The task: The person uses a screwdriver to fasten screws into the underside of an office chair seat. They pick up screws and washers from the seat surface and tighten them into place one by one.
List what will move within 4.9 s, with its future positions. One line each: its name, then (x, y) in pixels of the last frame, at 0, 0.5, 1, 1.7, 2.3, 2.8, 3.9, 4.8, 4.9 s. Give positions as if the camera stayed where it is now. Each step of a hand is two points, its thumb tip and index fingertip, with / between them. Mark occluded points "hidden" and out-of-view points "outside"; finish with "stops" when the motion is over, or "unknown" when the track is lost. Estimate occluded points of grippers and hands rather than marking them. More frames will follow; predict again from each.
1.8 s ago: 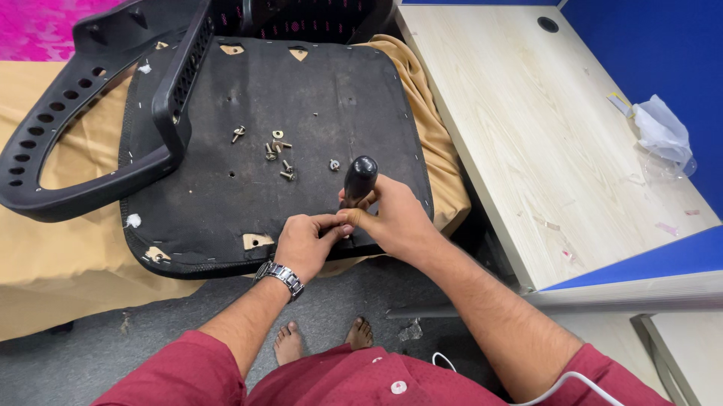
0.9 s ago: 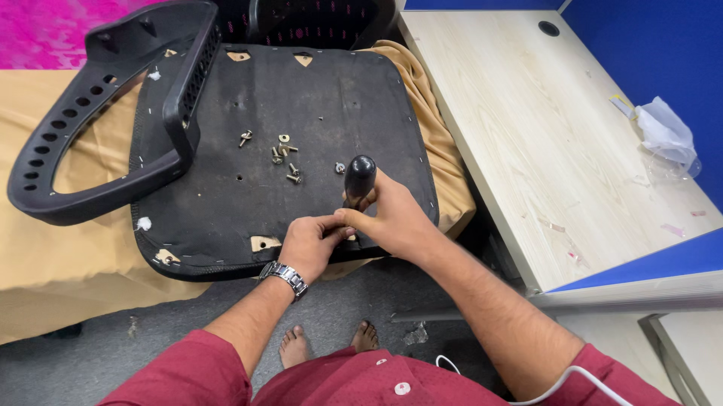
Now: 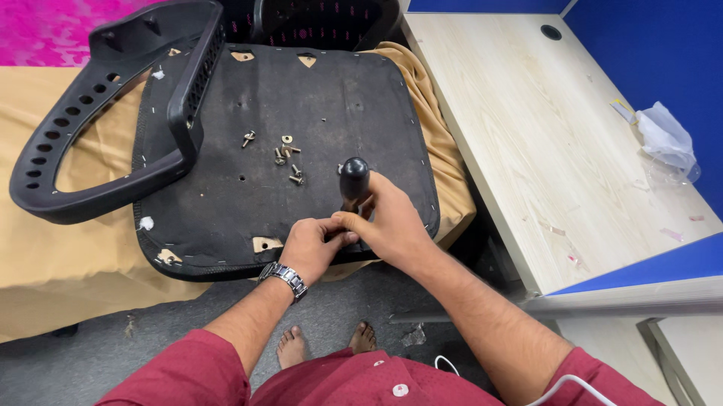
right hand: (338, 217)/(352, 197) (344, 214)/(360, 200) (342, 218)/(357, 203) (344, 222)/(337, 200) (342, 221)/(357, 207) (340, 224)/(355, 208) (333, 221)/(342, 203) stops

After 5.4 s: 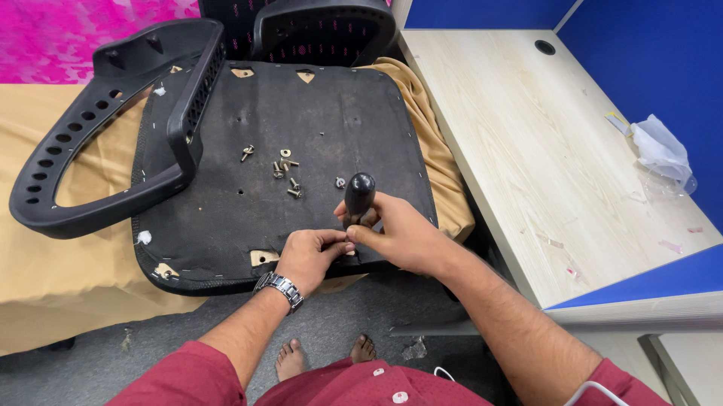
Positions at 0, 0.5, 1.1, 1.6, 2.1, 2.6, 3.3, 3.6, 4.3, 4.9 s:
black-handled screwdriver: (357, 205) (353, 205) (361, 205) (357, 200) (355, 168) (325, 172) (320, 168) (260, 236) (187, 185) (160, 199)
long metal screw: (291, 162) (291, 162) (291, 162) (291, 162) (291, 162) (292, 174) (286, 168) (215, 253) (161, 282) (160, 290)
metal screw: (349, 249) (350, 250) (348, 251) (348, 249) (333, 267) stops
left hand: (349, 248)/(349, 240) (352, 247)/(352, 238) (348, 250)/(348, 239) (348, 244)/(348, 237) (323, 244)/(326, 234) (236, 275)/(238, 258) (204, 297)/(202, 285) (216, 262)/(206, 248) (162, 283)/(155, 271) (169, 291)/(156, 281)
right hand: (348, 235)/(343, 213) (344, 236)/(340, 216) (344, 231)/(356, 214) (336, 226)/(351, 206) (342, 180)/(340, 174) (306, 177)/(303, 168) (298, 167)/(304, 173) (238, 248)/(242, 252) (166, 187)/(173, 192) (141, 201)/(143, 207)

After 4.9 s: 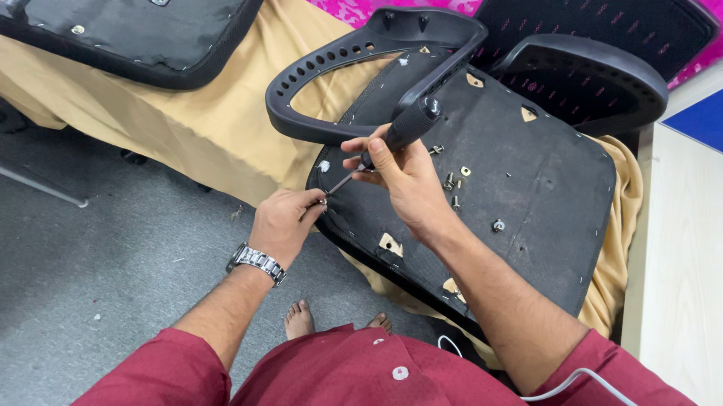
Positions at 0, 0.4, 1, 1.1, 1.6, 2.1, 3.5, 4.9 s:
black-handled screwdriver: (384, 144) (373, 151) (356, 151) (356, 152) (358, 151) (351, 140) (345, 145) (347, 146)
right hand: (375, 138)/(368, 142) (356, 155)/(352, 150) (336, 173)/(333, 157) (334, 178)/(339, 157) (334, 175)/(330, 144) (335, 168)/(328, 144) (324, 176)/(324, 153) (326, 174)/(329, 158)

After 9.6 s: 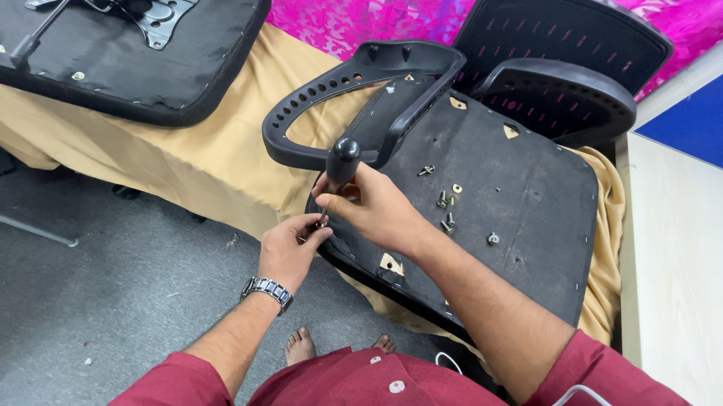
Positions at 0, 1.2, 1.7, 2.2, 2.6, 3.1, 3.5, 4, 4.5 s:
black-handled screwdriver: (339, 174) (348, 176) (347, 175) (348, 180) (350, 175) (345, 177) (343, 184) (356, 176) (353, 176)

